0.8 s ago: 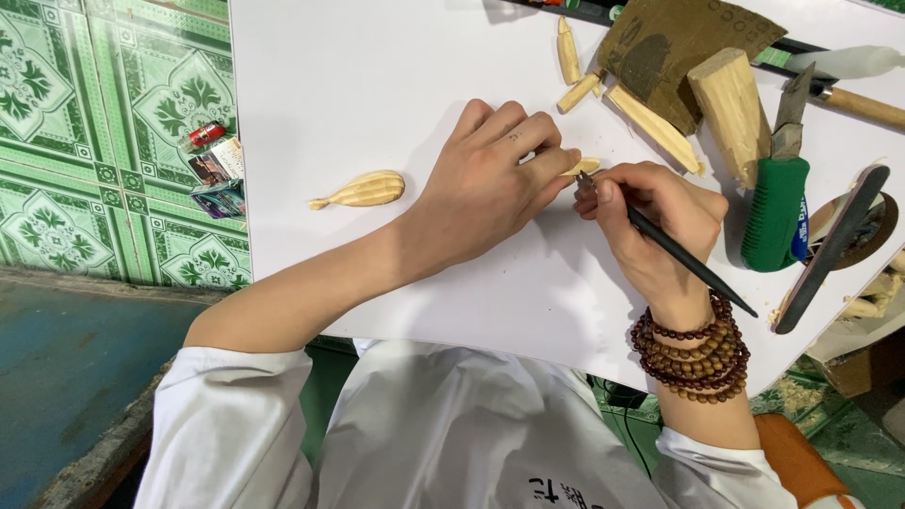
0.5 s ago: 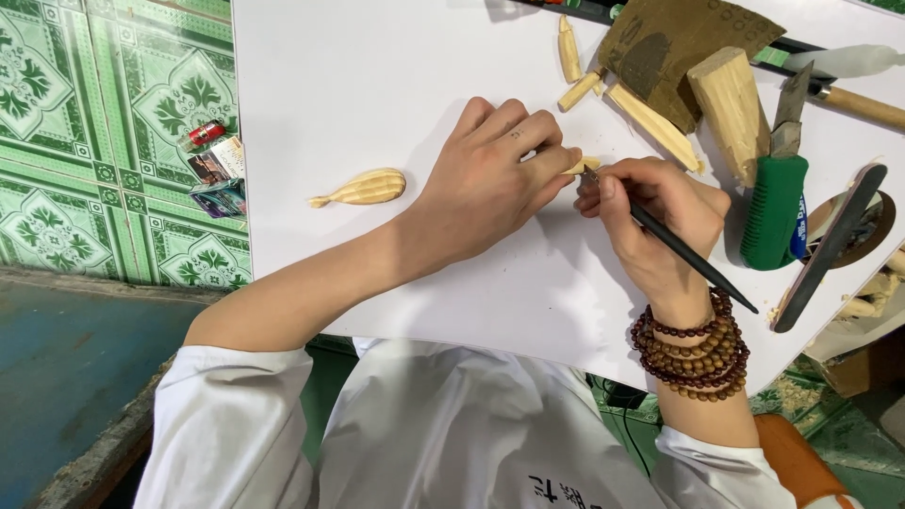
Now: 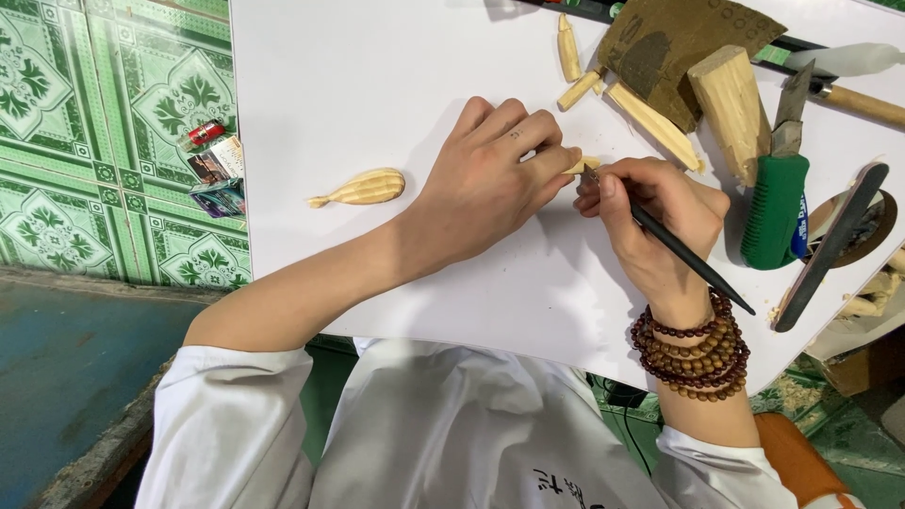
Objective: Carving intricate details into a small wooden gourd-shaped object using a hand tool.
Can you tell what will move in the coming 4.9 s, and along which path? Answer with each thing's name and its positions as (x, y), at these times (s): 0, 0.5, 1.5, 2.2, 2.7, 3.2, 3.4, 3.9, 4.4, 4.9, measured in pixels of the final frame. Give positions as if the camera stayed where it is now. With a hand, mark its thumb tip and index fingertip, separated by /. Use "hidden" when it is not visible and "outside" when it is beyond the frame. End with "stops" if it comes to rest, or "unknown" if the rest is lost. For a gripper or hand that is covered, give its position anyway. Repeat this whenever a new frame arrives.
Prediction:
black-handled carving knife: (666, 239) (667, 239) (669, 240) (712, 225) (704, 221) (708, 222) (700, 224) (685, 215) (674, 221) (675, 221)
small pale wooden carving piece: (580, 165) (581, 165) (580, 166) (580, 151) (584, 144) (575, 155) (571, 163) stops
left hand: (572, 154)/(563, 161) (569, 153)/(562, 164) (572, 160)/(566, 162) (578, 157)/(576, 141) (563, 147)/(588, 139) (569, 156)/(574, 139) (572, 168)/(566, 151) stops
right hand: (605, 174)/(603, 176) (608, 172)/(604, 177) (606, 177)/(601, 178) (663, 156)/(653, 152) (647, 150)/(642, 147) (654, 150)/(649, 147) (639, 159)/(629, 160) (611, 171)/(610, 173) (606, 174)/(604, 184) (604, 176)/(603, 190)

